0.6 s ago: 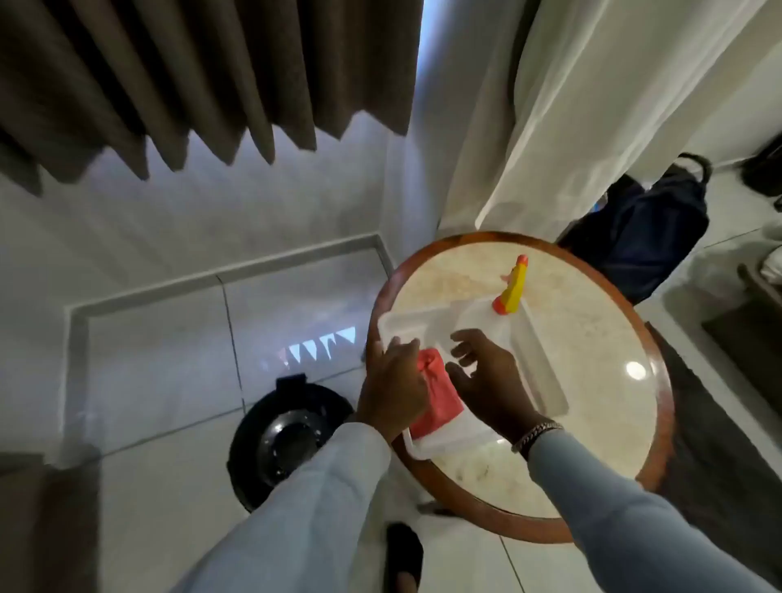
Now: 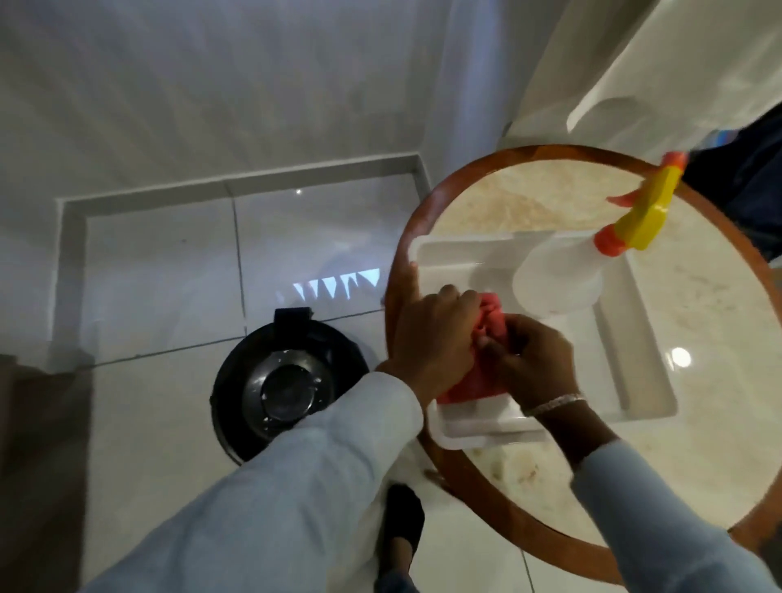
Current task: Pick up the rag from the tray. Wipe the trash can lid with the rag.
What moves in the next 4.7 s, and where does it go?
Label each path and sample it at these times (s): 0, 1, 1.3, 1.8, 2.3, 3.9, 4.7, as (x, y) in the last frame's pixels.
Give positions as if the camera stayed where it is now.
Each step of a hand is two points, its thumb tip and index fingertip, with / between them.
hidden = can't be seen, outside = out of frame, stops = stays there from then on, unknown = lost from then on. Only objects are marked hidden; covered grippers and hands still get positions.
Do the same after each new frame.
red rag: (480, 355) (281, 370) (284, 385) (264, 366) (256, 382) (267, 379) (285, 384)
left hand: (472, 328)/(476, 309) (226, 435)/(192, 345) (230, 453)/(228, 356) (231, 447)/(240, 352) stops
right hand: (478, 339)/(487, 321) (294, 352)/(288, 344) (288, 372)/(298, 347) (247, 373)/(264, 346) (248, 394)/(257, 361) (256, 396)/(262, 368) (274, 396)/(283, 367)

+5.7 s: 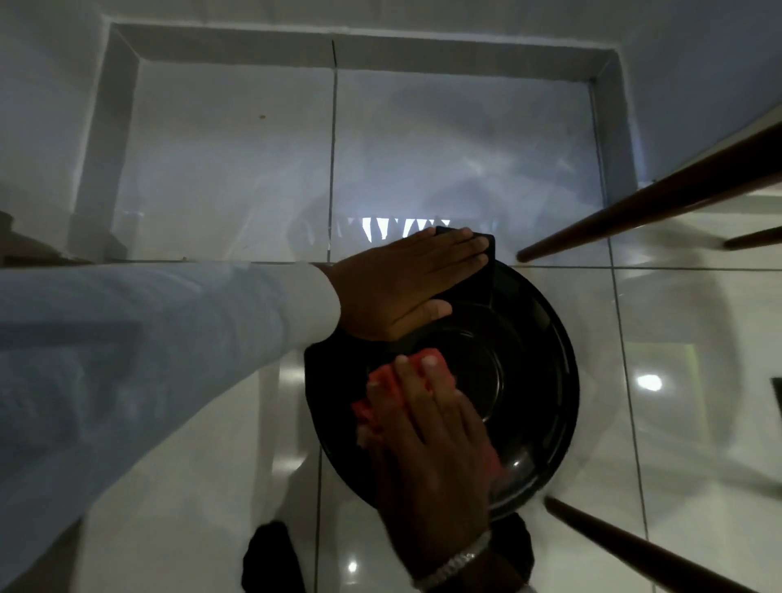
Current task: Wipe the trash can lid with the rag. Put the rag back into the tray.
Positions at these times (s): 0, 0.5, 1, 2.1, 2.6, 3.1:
red rag: (413, 403) (423, 430) (497, 396) hidden (673, 516) outside
left hand: (447, 300)/(477, 250) (449, 306)/(483, 258) (454, 309)/(482, 255) (455, 308)/(475, 248) (708, 342)/(621, 361) unknown
right hand: (369, 425)/(378, 382) (402, 482)/(402, 423) (455, 414)/(488, 372) unknown

